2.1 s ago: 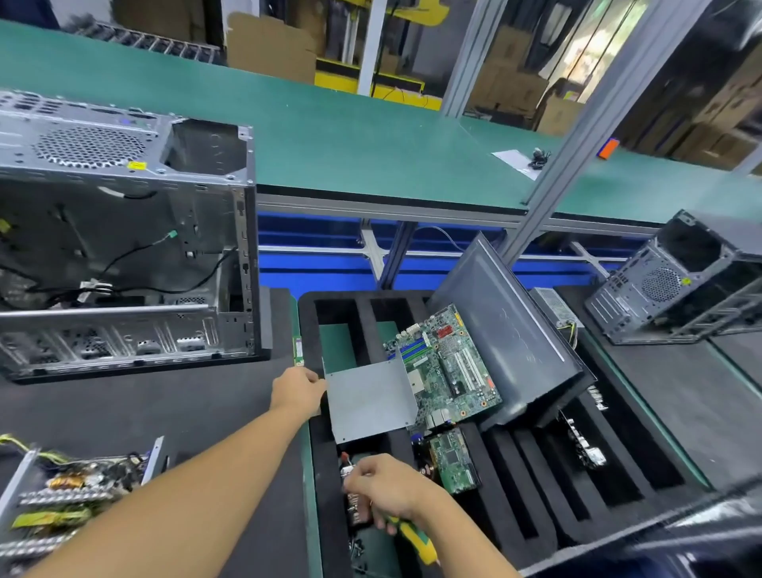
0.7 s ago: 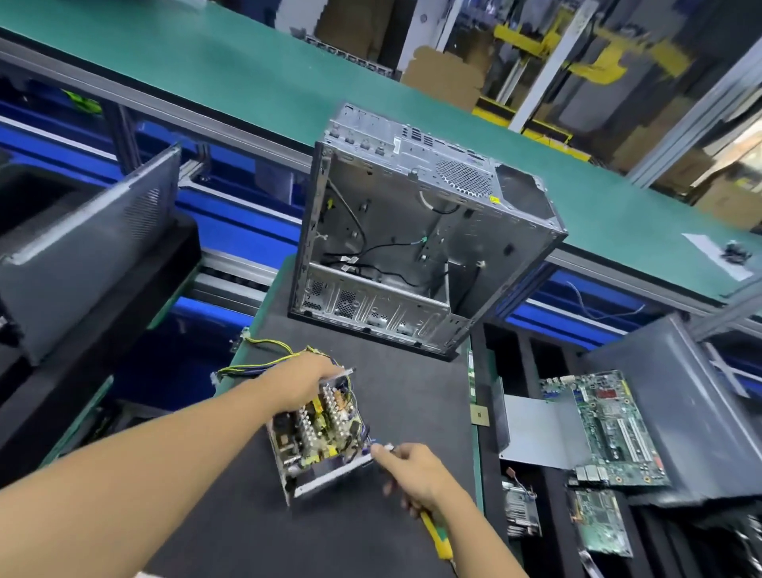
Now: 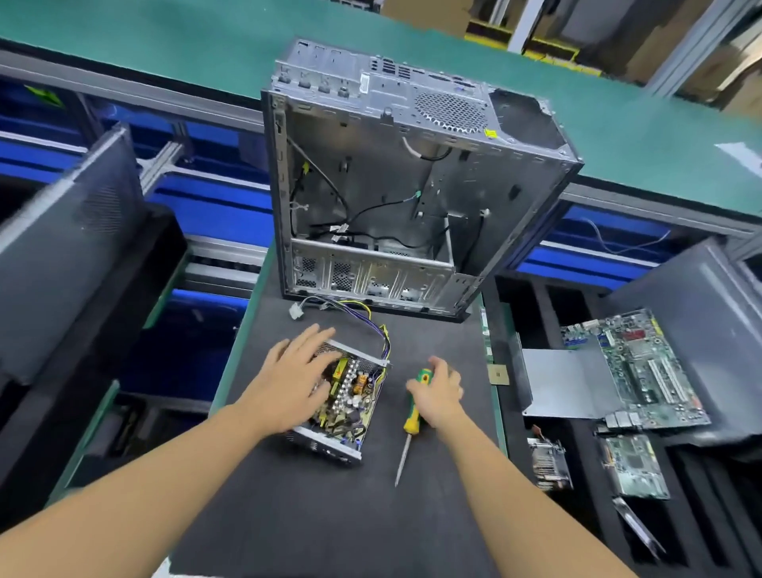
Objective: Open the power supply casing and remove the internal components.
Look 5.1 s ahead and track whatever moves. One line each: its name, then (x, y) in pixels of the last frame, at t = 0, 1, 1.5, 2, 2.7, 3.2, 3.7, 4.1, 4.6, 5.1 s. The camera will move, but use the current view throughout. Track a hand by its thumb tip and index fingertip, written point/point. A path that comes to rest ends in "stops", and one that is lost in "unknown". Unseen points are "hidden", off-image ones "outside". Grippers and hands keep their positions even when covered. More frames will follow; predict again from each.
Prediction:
green and yellow screwdriver: (414, 415) (395, 399) stops
small black cooling fan: hidden hidden hidden hidden hidden hidden (315, 432) (311, 429) (305, 430) (299, 425)
left hand: (327, 377)/(339, 352) (320, 390)/(328, 369) (320, 393)/(327, 372) (321, 393)/(328, 370) (322, 391)/(327, 368) (313, 382)/(318, 361) (293, 430)/(295, 424) (288, 412)/(294, 419) (286, 409)/(293, 417) (293, 435)/(277, 437)
right hand: (411, 384)/(424, 365) (375, 421)/(371, 419) (367, 443)/(363, 438) (373, 436)/(364, 431) (373, 425)/(372, 425) (356, 420)/(365, 424) (328, 427)/(326, 432) (332, 423)/(333, 423) (319, 428)/(320, 425) (327, 418)/(327, 416)

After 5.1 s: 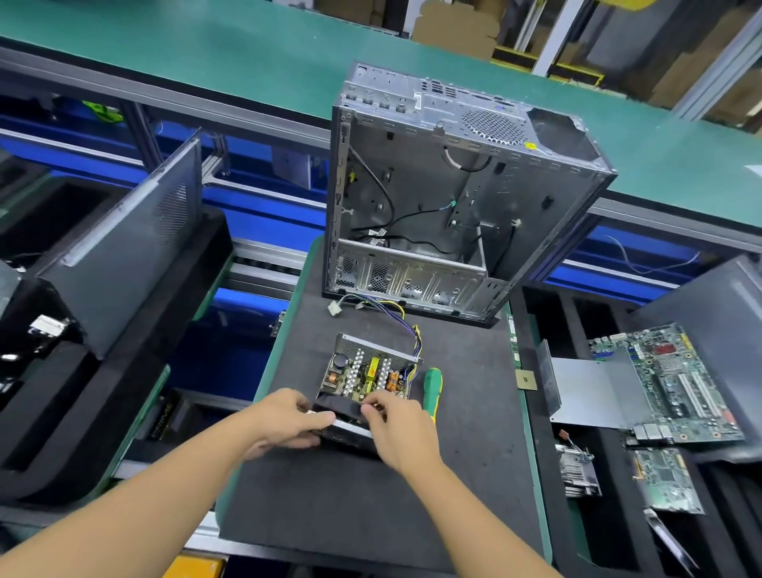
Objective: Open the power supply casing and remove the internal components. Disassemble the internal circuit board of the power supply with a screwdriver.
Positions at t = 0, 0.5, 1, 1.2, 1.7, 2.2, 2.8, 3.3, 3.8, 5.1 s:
open power supply with circuit board: (367, 389) (362, 394) (362, 394) (362, 394) (362, 394) (362, 394) (362, 394) (362, 394) (373, 398) (389, 391)
green and yellow screwdriver: (431, 396) (431, 396) (431, 396) (431, 396) (431, 396) (431, 396) (431, 396) (431, 396) (431, 396) (436, 361)
small black cooling fan: (342, 409) (340, 382) (416, 362) (481, 375) (599, 404) (569, 371) stops
left hand: (336, 417)/(319, 420) (331, 389)/(332, 362) (399, 353)/(403, 361) (465, 365)/(465, 372) (534, 402)/(533, 399) (501, 384)/(505, 383) (482, 385)/(487, 384) (474, 386)/(480, 385) (364, 348)/(366, 330) (364, 398)/(388, 369)
right hand: (366, 404)/(366, 403) (371, 379)/(366, 384) (439, 372)/(441, 366) (505, 389)/(520, 375) (629, 414)/(655, 397) (595, 383)/(603, 358) (562, 392)/(561, 394) (570, 399)/(568, 400) (436, 394)/(452, 402) (414, 347)/(425, 357)

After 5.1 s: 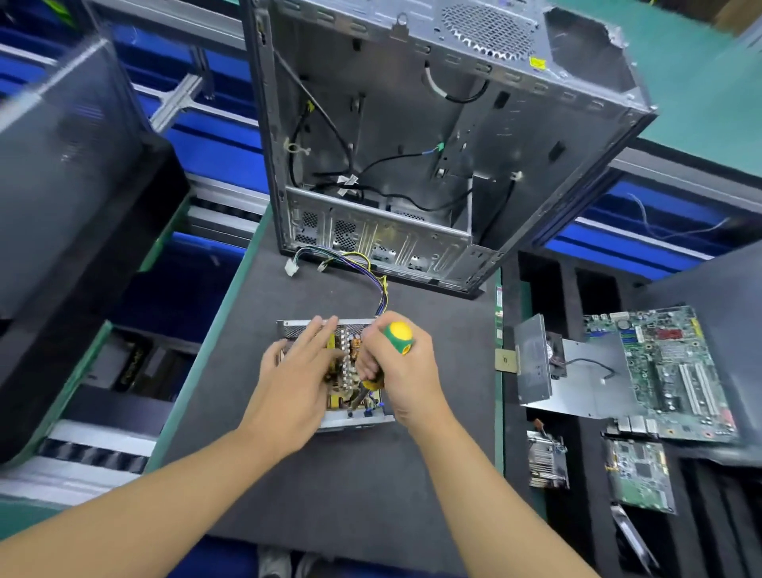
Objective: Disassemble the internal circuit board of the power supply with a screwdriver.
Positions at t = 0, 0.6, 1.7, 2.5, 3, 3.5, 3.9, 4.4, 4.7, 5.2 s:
green and yellow screwdriver: (393, 346) (393, 371) (374, 384) (350, 399) (356, 406) (365, 397) (367, 399) (369, 396) (368, 395) (344, 405)
left hand: (308, 380)/(341, 347) (314, 379)/(337, 360) (318, 385)/(334, 364) (320, 383)/(336, 360) (329, 395)/(346, 390) (346, 395)/(366, 385) (370, 407)/(371, 395) (372, 404)/(373, 396) (371, 400)/(372, 395) (340, 380)/(360, 376)
right hand: (361, 331)/(373, 346) (372, 352)/(376, 368) (349, 377)/(355, 383) (352, 368)/(370, 364) (354, 378)/(373, 374) (372, 371)/(385, 368) (373, 372)/(385, 370) (376, 374)/(386, 370) (375, 373)/(387, 371) (371, 404)/(351, 388)

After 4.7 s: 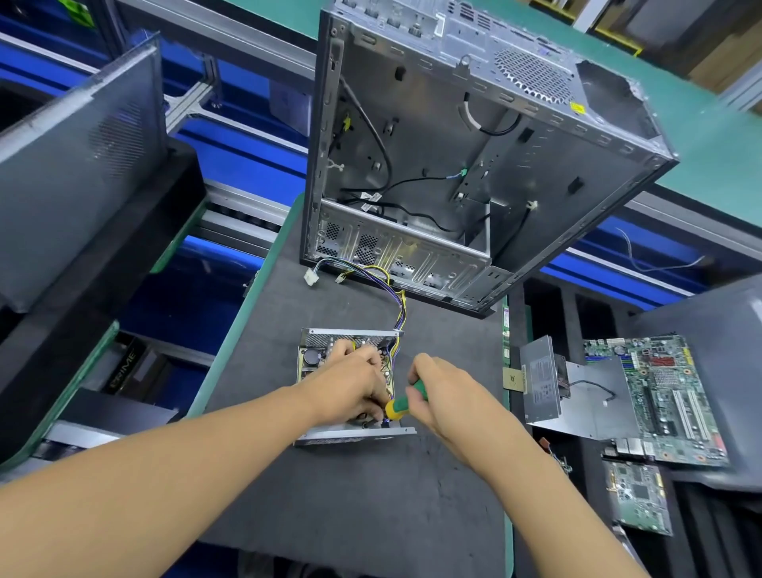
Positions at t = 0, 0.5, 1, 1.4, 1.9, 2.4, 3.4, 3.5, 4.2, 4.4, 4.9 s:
open power supply with circuit board: (350, 386) (347, 387) (366, 382) (366, 379) (371, 383) (373, 391) (377, 389) (376, 390) (375, 389) (372, 387) (371, 382)
green and yellow screwdriver: (401, 404) (380, 412) (389, 410) (383, 406) (387, 400) (390, 393) (397, 416) (393, 416) (388, 417) (388, 407) (393, 402)
left hand: (392, 411)/(391, 406) (362, 390)/(381, 387) (357, 378)/(349, 327) (352, 392)/(349, 337) (354, 390)/(353, 332) (350, 381)/(354, 328) (350, 374)/(354, 324) (351, 375)/(356, 324) (354, 375)/(353, 324) (352, 379)/(352, 327) (345, 383)/(356, 327)
right hand: (405, 384)/(415, 382) (402, 413)/(382, 397) (395, 408)/(392, 381) (387, 399)/(389, 364) (386, 400)/(385, 361) (387, 404)/(388, 360) (395, 375)/(404, 367) (397, 385)/(394, 364) (375, 383)/(388, 356) (395, 404)/(378, 358) (387, 408)/(393, 378)

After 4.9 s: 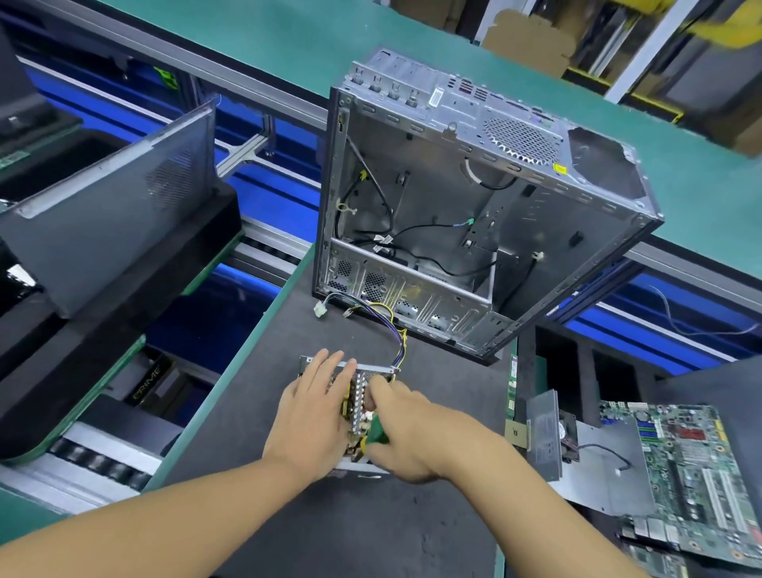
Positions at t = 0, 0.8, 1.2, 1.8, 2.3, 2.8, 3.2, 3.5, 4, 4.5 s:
green and yellow screwdriver: (373, 436) (390, 414) (404, 429) (403, 432) (407, 430) (418, 409) (445, 396) (538, 445) outside (659, 562)
left hand: (335, 414)/(353, 360) (336, 450)/(334, 445) (344, 443)/(340, 454) (339, 431)/(335, 441) (355, 434)/(348, 448) (368, 438)/(364, 433) (395, 394)/(391, 408) (474, 429)/(470, 455) outside (504, 475)/(523, 457)
right hand: (365, 441)/(375, 412) (391, 389)/(403, 378) (405, 403)/(419, 397) (409, 409)/(421, 402) (415, 407)/(424, 400) (428, 388)/(441, 384) (455, 378)/(468, 373) (552, 425)/(564, 422) outside (671, 540)/(687, 531)

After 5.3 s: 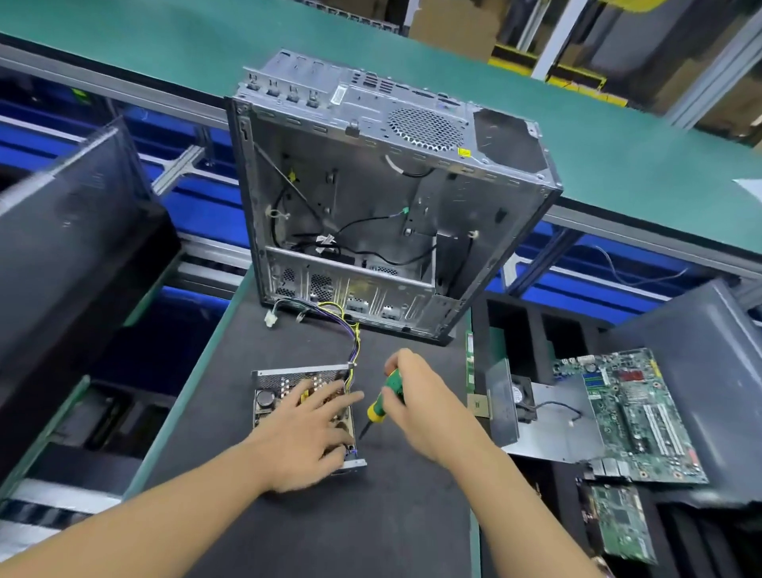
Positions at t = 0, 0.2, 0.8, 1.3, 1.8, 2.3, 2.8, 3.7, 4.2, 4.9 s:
open power supply with circuit board: (302, 411) (304, 412) (304, 413) (303, 417) (303, 418) (317, 419) (320, 416) stops
green and yellow screwdriver: (380, 406) (378, 410) (378, 417) (375, 414) (354, 415) (352, 426) (351, 437) (361, 429) stops
left hand: (346, 444)/(354, 436) (343, 444)/(336, 444) (337, 438)/(338, 443) (336, 437)/(338, 438) (338, 435)/(343, 435) (315, 405)/(293, 354) (315, 408)/(296, 358) (311, 412)/(298, 360) (313, 413)/(298, 361) (314, 417)/(312, 370)
right hand: (383, 383)/(387, 375) (382, 389)/(386, 380) (387, 396)/(388, 387) (382, 395)/(382, 386) (344, 414)/(358, 404) (344, 414)/(343, 405) (343, 414)/(355, 402) (342, 393)/(365, 388) (352, 400)/(370, 407) (363, 412)/(373, 395)

